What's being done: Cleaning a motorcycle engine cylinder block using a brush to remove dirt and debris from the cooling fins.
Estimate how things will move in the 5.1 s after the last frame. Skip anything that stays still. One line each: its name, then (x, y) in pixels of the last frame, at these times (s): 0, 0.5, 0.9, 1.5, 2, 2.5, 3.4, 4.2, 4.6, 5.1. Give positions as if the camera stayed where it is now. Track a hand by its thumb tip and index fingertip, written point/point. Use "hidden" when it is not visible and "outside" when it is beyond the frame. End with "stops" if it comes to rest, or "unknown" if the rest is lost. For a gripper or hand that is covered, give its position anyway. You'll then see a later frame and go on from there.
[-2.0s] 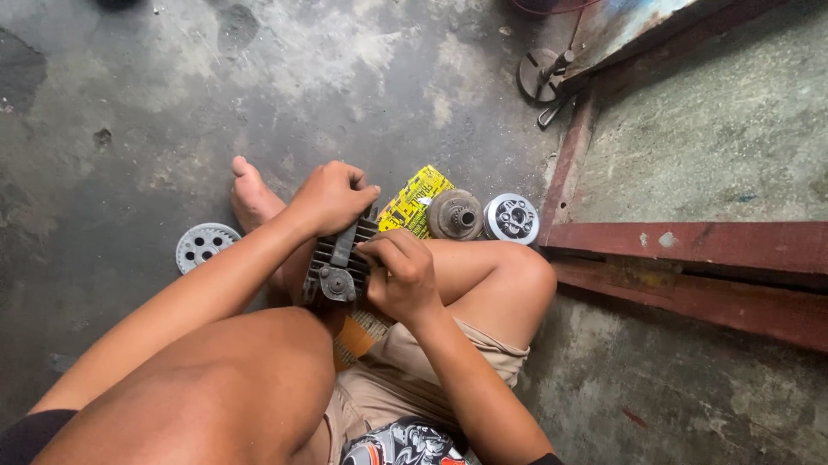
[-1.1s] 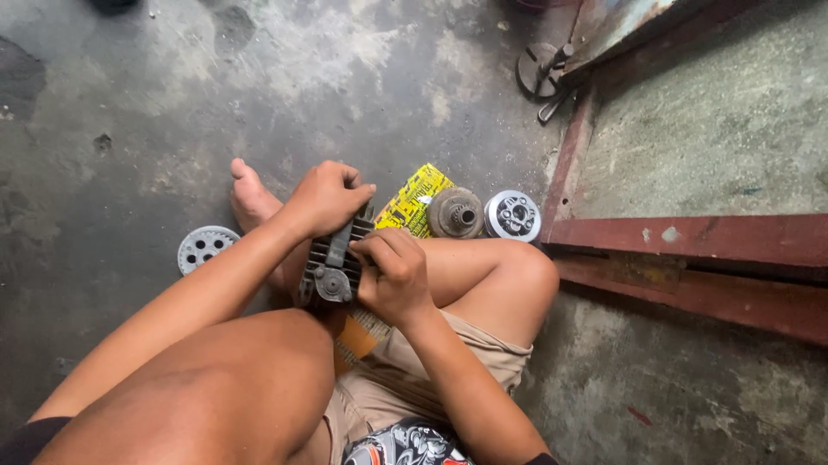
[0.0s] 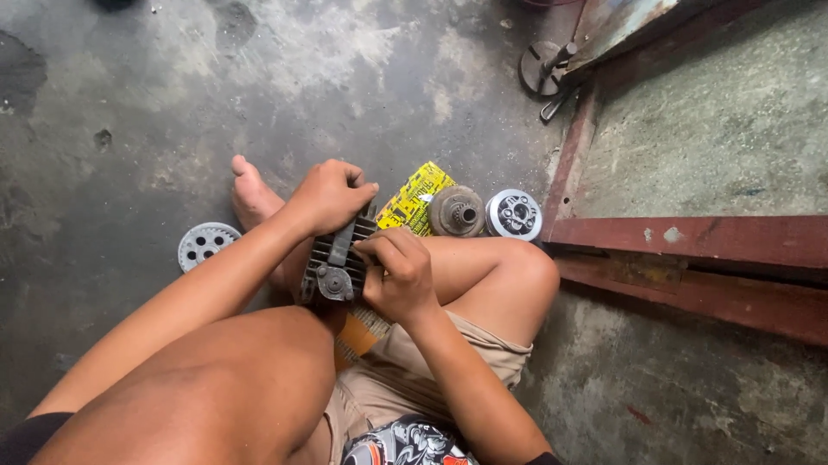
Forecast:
right hand: (364, 245)/(357, 249) (368, 247)/(363, 252) (365, 245)/(359, 248) (371, 247)/(364, 252) (368, 243)/(357, 250) (375, 249)/(360, 249) (358, 242)/(349, 249) (362, 239)/(351, 245) (348, 236)/(342, 245) (351, 239)/(342, 248)

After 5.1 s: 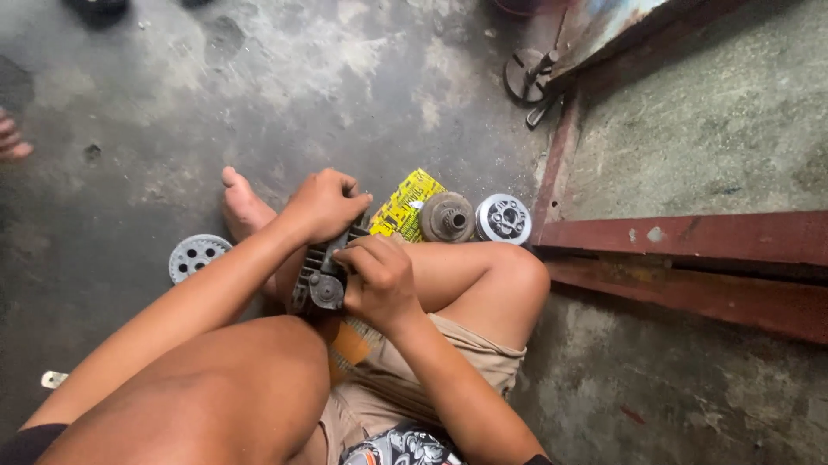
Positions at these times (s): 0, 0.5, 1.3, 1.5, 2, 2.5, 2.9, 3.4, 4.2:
right hand: (345, 251)/(336, 260) (353, 249)/(340, 258) (352, 249)/(337, 256) (366, 253)/(354, 258) (363, 253)/(356, 261) (359, 249)/(353, 258) (362, 252)/(355, 260) (362, 252)/(352, 261) (355, 255)/(349, 260)

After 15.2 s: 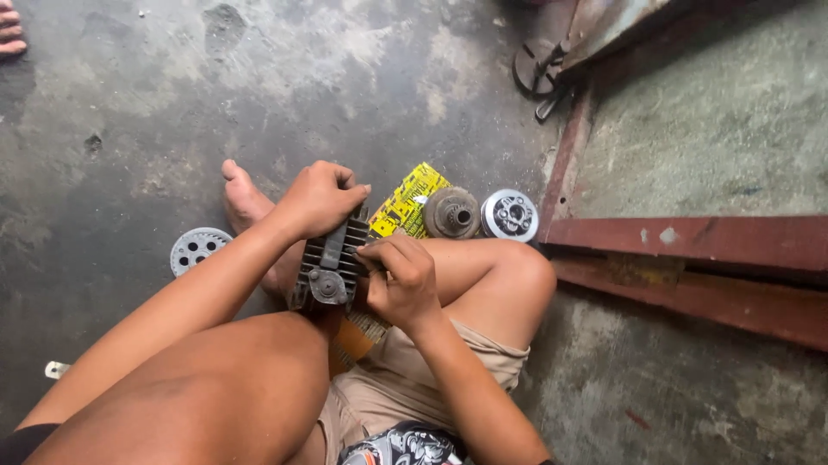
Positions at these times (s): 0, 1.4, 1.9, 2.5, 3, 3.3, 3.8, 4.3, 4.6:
small cleaning brush: (360, 254) (351, 253) (356, 254) (349, 250) (352, 250) (341, 252) (343, 256) (353, 253) (337, 256)
right hand: (363, 251)/(358, 254) (356, 249)/(352, 254) (358, 252)/(357, 254) (352, 245)/(348, 250) (349, 246)/(352, 249) (344, 247)/(342, 253) (348, 247)/(344, 256) (361, 245)/(356, 255) (345, 245)/(337, 256)

